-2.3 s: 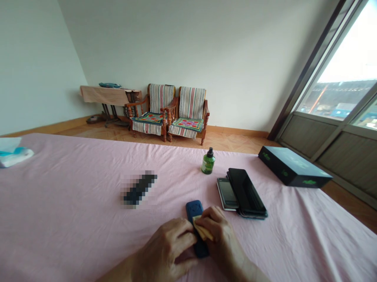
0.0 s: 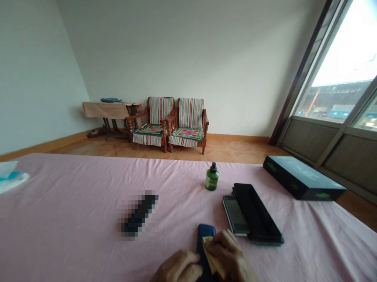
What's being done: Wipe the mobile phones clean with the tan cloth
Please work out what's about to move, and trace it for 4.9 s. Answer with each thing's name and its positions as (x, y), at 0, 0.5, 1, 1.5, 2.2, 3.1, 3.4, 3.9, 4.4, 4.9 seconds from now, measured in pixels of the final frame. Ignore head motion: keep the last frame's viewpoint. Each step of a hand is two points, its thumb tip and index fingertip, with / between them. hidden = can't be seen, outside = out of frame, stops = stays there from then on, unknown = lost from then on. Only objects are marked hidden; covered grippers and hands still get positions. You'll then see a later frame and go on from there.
tan cloth: (213, 255) (210, 253) (208, 251) (208, 257) (210, 275) outside outside (214, 233) (213, 239) (211, 240)
right hand: (210, 255)/(203, 252) (211, 251)/(202, 256) (211, 247)/(198, 247) (208, 253)/(199, 258) (203, 268)/(198, 274) outside outside (219, 234)/(211, 240) (218, 242)/(211, 249) (214, 241)/(209, 250)

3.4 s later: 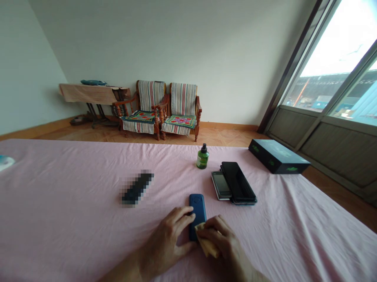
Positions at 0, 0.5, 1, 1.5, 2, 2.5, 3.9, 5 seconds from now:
tan cloth: (207, 243) (203, 201) (201, 205) (200, 205) (198, 198) (202, 217) (204, 211) (205, 206)
left hand: (189, 243)/(199, 219) (191, 245)/(199, 219) (192, 246)/(200, 219) (193, 246)/(201, 219) (193, 250)/(199, 219) (192, 246)/(200, 218) stops
right hand: (205, 240)/(196, 237) (206, 201)/(200, 206) (205, 206)/(199, 212) (202, 206)/(198, 212) (201, 197)/(197, 204) (207, 218)/(198, 216) (209, 211)/(197, 208) (209, 207)/(201, 210)

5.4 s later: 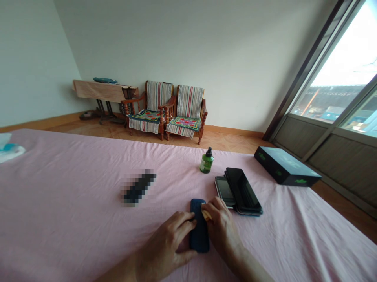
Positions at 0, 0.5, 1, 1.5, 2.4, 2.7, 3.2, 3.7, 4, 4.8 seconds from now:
tan cloth: (206, 213) (205, 209) (205, 209) (200, 210) (201, 213) (200, 212) (199, 209) (197, 209) (201, 211) (203, 215)
right hand: (212, 214)/(201, 216) (208, 209)/(200, 211) (209, 209)/(201, 212) (203, 209)/(195, 210) (204, 209)/(196, 208) (205, 210)/(195, 209) (202, 207)/(196, 210) (199, 207)/(196, 213) (203, 209)/(198, 215) (205, 215)/(199, 221)

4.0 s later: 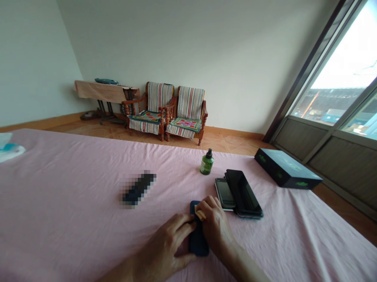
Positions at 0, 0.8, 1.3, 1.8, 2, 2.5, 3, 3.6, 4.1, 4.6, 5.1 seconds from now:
right hand: (202, 211)/(197, 218) (205, 217)/(199, 223) (203, 217)/(196, 221) (201, 217)/(195, 222) (202, 217)/(197, 221) (208, 216)/(200, 217) (208, 213)/(200, 215) (208, 217)/(201, 219) (204, 209)/(197, 213) (201, 212)/(192, 213) (200, 214)/(192, 217)

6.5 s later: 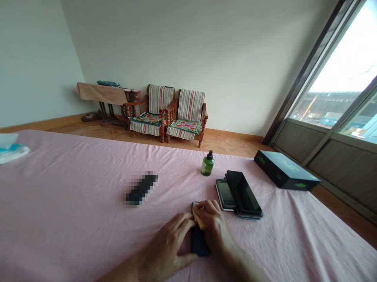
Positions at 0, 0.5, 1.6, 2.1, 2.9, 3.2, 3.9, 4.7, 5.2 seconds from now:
blue keypad phone: (200, 229) (201, 228) (188, 219) (190, 227) (190, 227) (211, 198) (227, 188) stops
tan cloth: (199, 217) (205, 265) (201, 220) (223, 232) (230, 235) (245, 224) (254, 222) (244, 228) (243, 228)
left hand: (194, 260)/(203, 229) (192, 253)/(202, 231) (193, 233)/(194, 207) (188, 234)/(189, 210) (181, 261)/(196, 195) (210, 221)/(210, 172) (229, 208)/(229, 167) (153, 187)/(149, 168) (146, 190)/(147, 179)
right hand: (200, 217)/(191, 217) (202, 257)/(192, 256) (194, 214)/(190, 215) (216, 230)/(213, 228) (223, 230)/(220, 232) (239, 221)/(233, 218) (247, 218)/(242, 215) (238, 222)/(233, 220) (236, 224)/(232, 221)

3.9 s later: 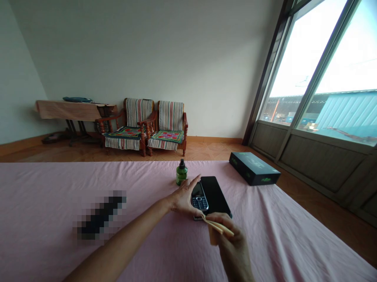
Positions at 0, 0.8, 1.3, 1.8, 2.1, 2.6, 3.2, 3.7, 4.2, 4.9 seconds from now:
tan cloth: (217, 230) (208, 238) (208, 238) (207, 239) (206, 238) (203, 241) (182, 239) (169, 261) (166, 240) (159, 267)
black keypad phone: (102, 217) (106, 214) (103, 216) (144, 231) (159, 248) (160, 248) (165, 259) stops
left hand: (202, 218)/(200, 175) (118, 213)/(115, 190) (109, 217)/(112, 204) (147, 233)/(151, 209) (161, 248)/(164, 217) outside/(163, 211) outside/(163, 214) outside/(160, 211) stops
right hand: (211, 226)/(207, 224) (202, 233)/(198, 232) (201, 235)/(198, 233) (201, 237)/(195, 235) (201, 239)/(194, 235) (198, 241)/(190, 238) (182, 239)/(171, 241) (174, 260)/(161, 263) (171, 237)/(159, 245) (162, 260)/(151, 263)

